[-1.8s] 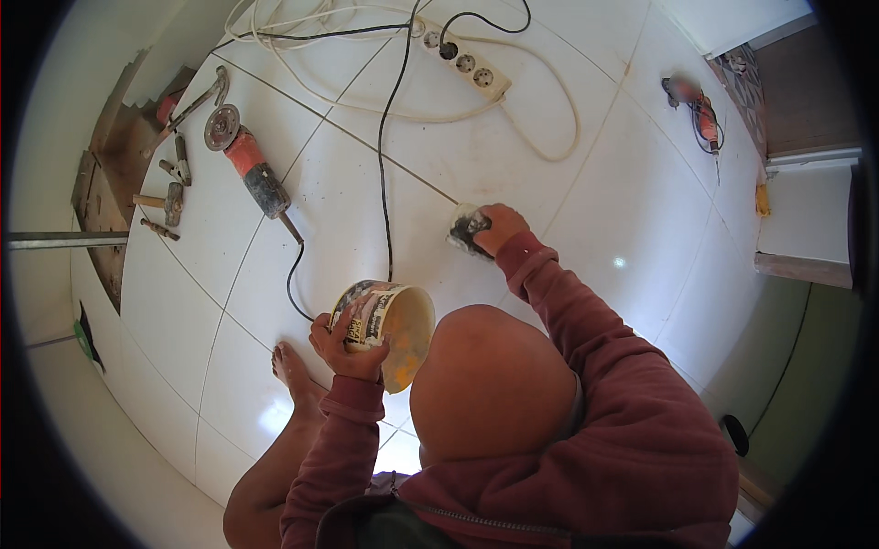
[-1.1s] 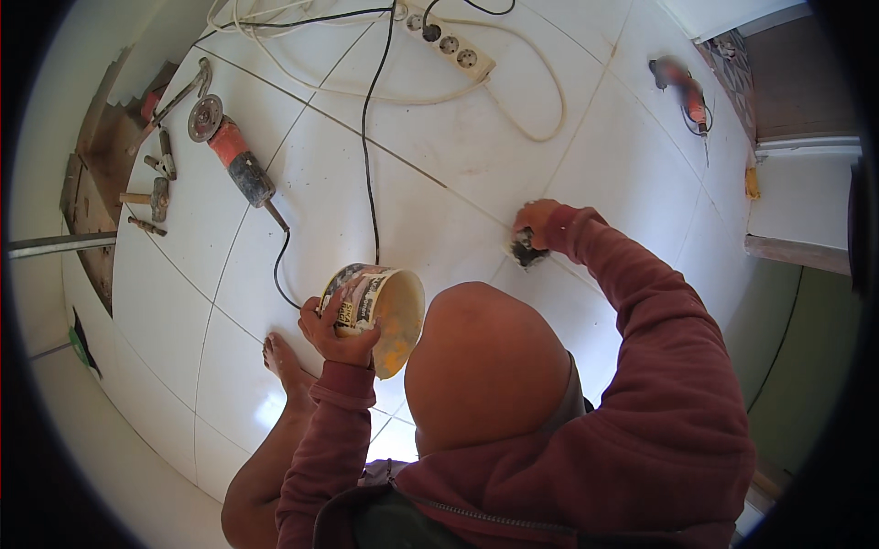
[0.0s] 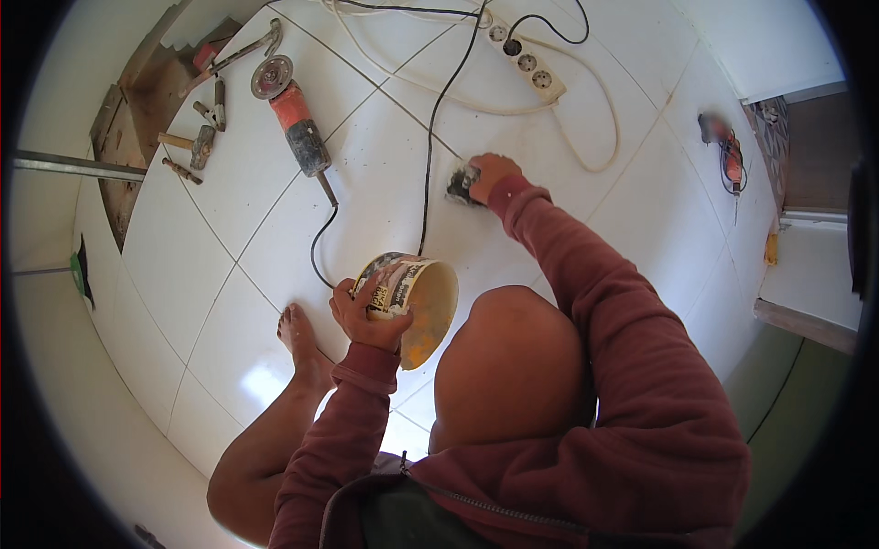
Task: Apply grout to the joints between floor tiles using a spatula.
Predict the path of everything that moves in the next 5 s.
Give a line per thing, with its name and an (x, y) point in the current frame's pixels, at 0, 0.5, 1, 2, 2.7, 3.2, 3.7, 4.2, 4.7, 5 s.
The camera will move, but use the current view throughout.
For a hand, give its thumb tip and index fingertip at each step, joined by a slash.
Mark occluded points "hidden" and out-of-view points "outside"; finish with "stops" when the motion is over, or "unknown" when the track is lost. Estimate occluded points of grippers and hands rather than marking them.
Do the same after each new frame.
yellow plastic grout bucket: (408, 302) (413, 301) (414, 300) (414, 300) (415, 300) (416, 300) (544, 227) (640, 245) stops
rectangular grout spatula with black handle: (464, 185) (472, 170) (521, 214) (524, 219) (507, 218) (552, 271) (600, 287) (639, 356) (735, 344) (774, 377)
left hand: (407, 311)/(384, 281) (415, 312)/(393, 278) (420, 312)/(398, 278) (413, 310)/(393, 277) (410, 305)/(389, 272) (391, 285)/(367, 260) (493, 224)/(478, 205) (315, 174)/(303, 178) (444, 138)/(467, 100) (545, 154)/(577, 129)
right hand: (477, 186)/(472, 172) (483, 160)/(471, 148) (532, 210)/(519, 198) (536, 220)/(523, 205) (513, 209)/(501, 206) (564, 282)/(546, 254) (601, 302)/(612, 271) (638, 372)/(653, 347) (733, 361)/(750, 340) (767, 398)/(780, 379)

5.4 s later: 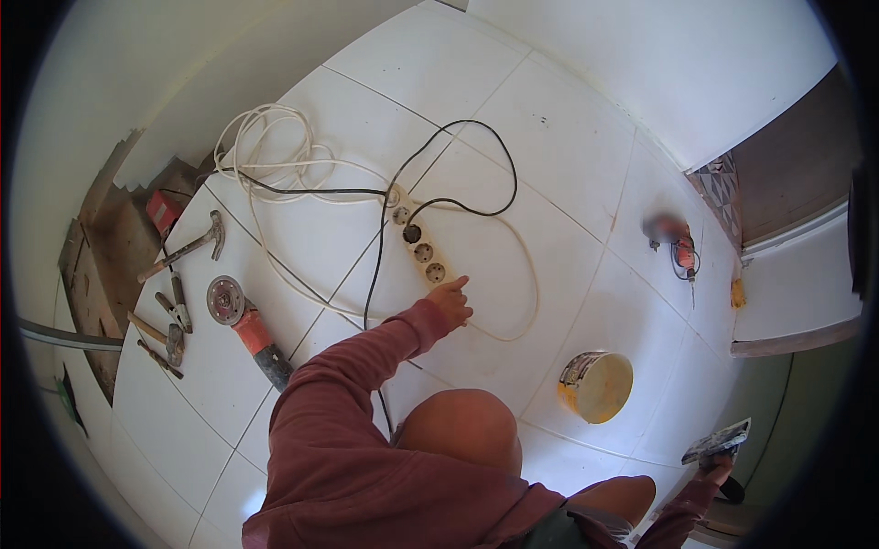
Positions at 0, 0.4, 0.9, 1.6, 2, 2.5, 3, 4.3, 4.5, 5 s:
yellow plastic grout bucket: (596, 386) (596, 386) (596, 386) (596, 386) (597, 383) (597, 385) (578, 374) (485, 212) stops
rectangular grout spatula with black handle: (717, 442) (686, 442) (694, 447) (576, 414) (600, 426) (577, 463) (578, 431) (619, 383) (603, 316) (583, 269)
white power strip with cord: (422, 248) (258, 313) (258, 291) stops
left hand: (461, 324)/(459, 316) (295, 406)/(289, 395) (428, 246)/(398, 225) (437, 244)/(432, 208) (580, 368)/(586, 349) (579, 371)/(584, 357) (537, 391)/(541, 340) (411, 213)/(417, 207) (426, 219)/(411, 192) (429, 232)/(413, 198)
right hand: (718, 457)/(727, 436) (689, 455)/(698, 436) (697, 463)/(706, 439) (589, 420)/(583, 403) (603, 435)/(612, 413) (581, 472)/(585, 454) (589, 429)/(587, 416) (635, 389)/(622, 366) (611, 324)/(609, 299) (598, 274)/(594, 260)

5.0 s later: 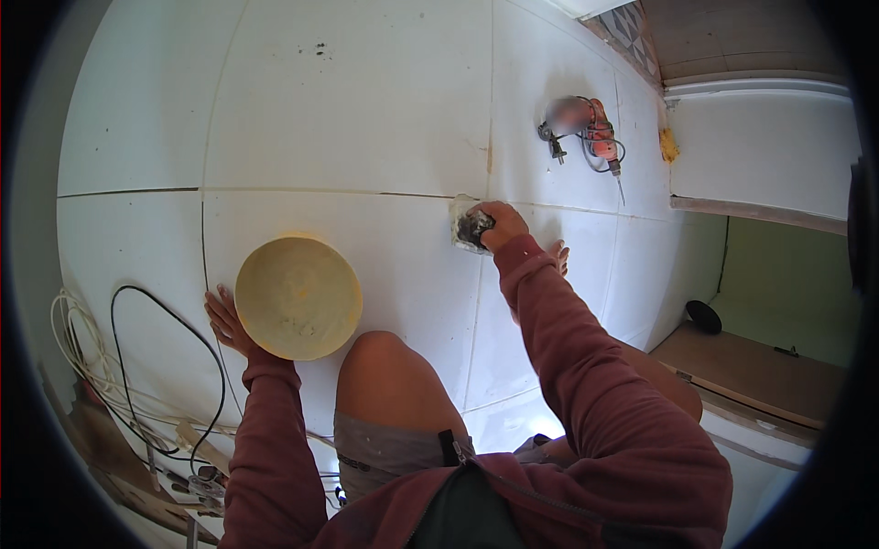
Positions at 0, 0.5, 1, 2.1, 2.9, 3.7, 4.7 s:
rectangular grout spatula with black handle: (471, 225) (490, 221) (487, 215) (432, 231) (414, 242) (405, 243) (377, 246)
right hand: (493, 226)/(483, 207) (506, 221)/(493, 200) (493, 214)/(482, 197) (437, 230)/(421, 221) (431, 228)/(417, 211) (417, 226)/(400, 212) (391, 238)/(382, 226)

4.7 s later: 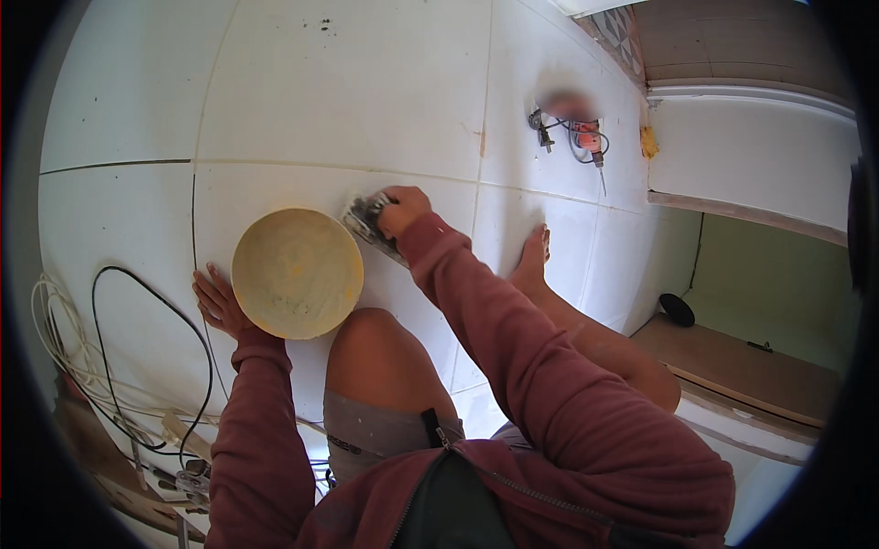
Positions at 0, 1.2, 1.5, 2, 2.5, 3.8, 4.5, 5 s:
yellow plastic grout bucket: (297, 273) (297, 273) (318, 274) (398, 232) (397, 218) (198, 261) (180, 271) (236, 329)
rectangular grout spatula with black handle: (371, 222) (425, 277) (410, 275) (494, 263) (464, 248) (323, 233) (281, 266) (242, 143)
left hand: (257, 274)/(210, 261) (246, 272)/(214, 257) (248, 269)/(214, 255) (249, 266)/(212, 252) (332, 231)/(330, 219) (205, 289)/(159, 266) (205, 315)/(149, 292) (226, 370)/(189, 343)
right hand: (386, 215)/(377, 203) (442, 291)/(422, 259) (429, 278)/(394, 272) (513, 263)/(487, 254) (488, 246)/(451, 216) (327, 209)/(284, 195) (263, 253)/(259, 262) (242, 142)/(220, 130)

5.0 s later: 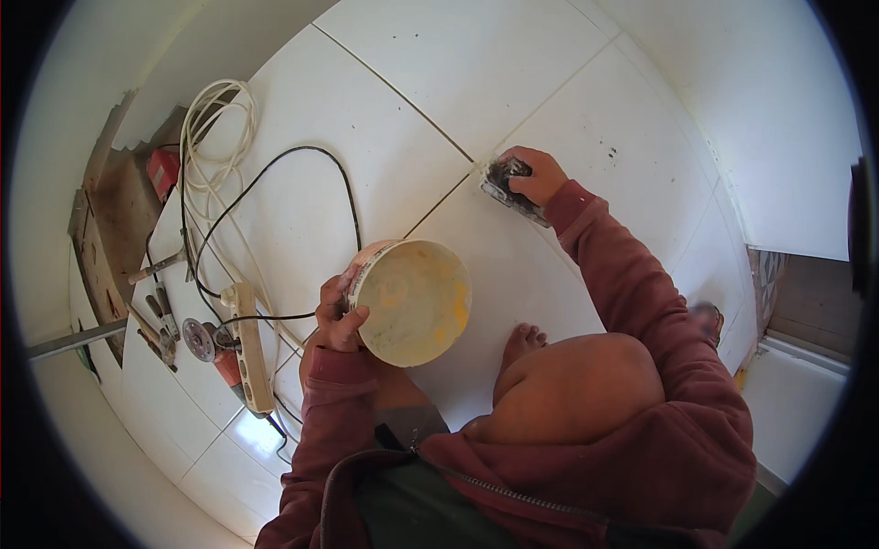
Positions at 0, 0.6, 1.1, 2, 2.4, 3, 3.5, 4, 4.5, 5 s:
yellow plastic grout bucket: (409, 301) (448, 304) stops
rectangular grout spatula with black handle: (511, 188) (475, 201) (464, 213) (462, 181) (456, 214) (454, 152) (449, 129) (502, 161) (440, 134) (585, 206)
left hand: (361, 316)/(347, 271) (388, 212)/(357, 186) unknown
right hand: (513, 188)/(501, 164) (472, 204)/(489, 174) (461, 216)/(478, 196) (462, 194)/(479, 165) (453, 222)/(460, 195) (462, 161)/(464, 138) (448, 129)/(453, 116) (506, 157)/(509, 150) (437, 128)/(442, 120) (590, 205)/(580, 199)

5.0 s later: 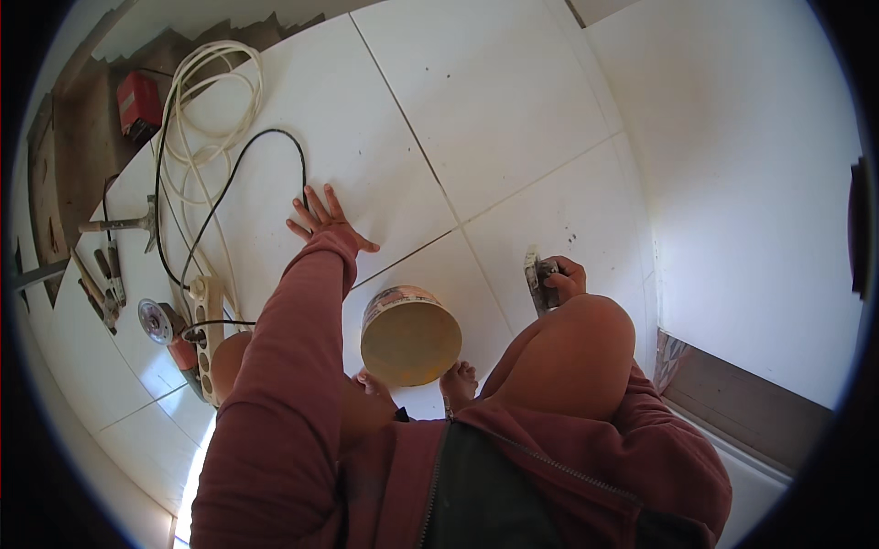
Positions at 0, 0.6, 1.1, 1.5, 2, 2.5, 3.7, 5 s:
yellow plastic grout bucket: (411, 336) (416, 339) (373, 186) (373, 184) (368, 187) (370, 183) (393, 172) (319, 163)
rectangular grout spatula with black handle: (540, 281) (613, 215) (433, 184) (380, 218) (389, 201) (399, 210) (519, 190) (379, 200)
left hand: (378, 250)/(325, 185) (402, 315)/(402, 294) (326, 172)/(320, 176) (313, 173)/(320, 170) (309, 172)/(321, 169) (313, 166)/(320, 166) (349, 160)/(348, 146) (318, 181)/(283, 144)
right hand: (545, 283)/(537, 274) (628, 224)/(629, 196) (416, 168)/(418, 170) (362, 204)/(380, 200) (374, 186)/(386, 186) (383, 200)/(384, 205) (536, 187)/(499, 175) (368, 175)/(363, 186)

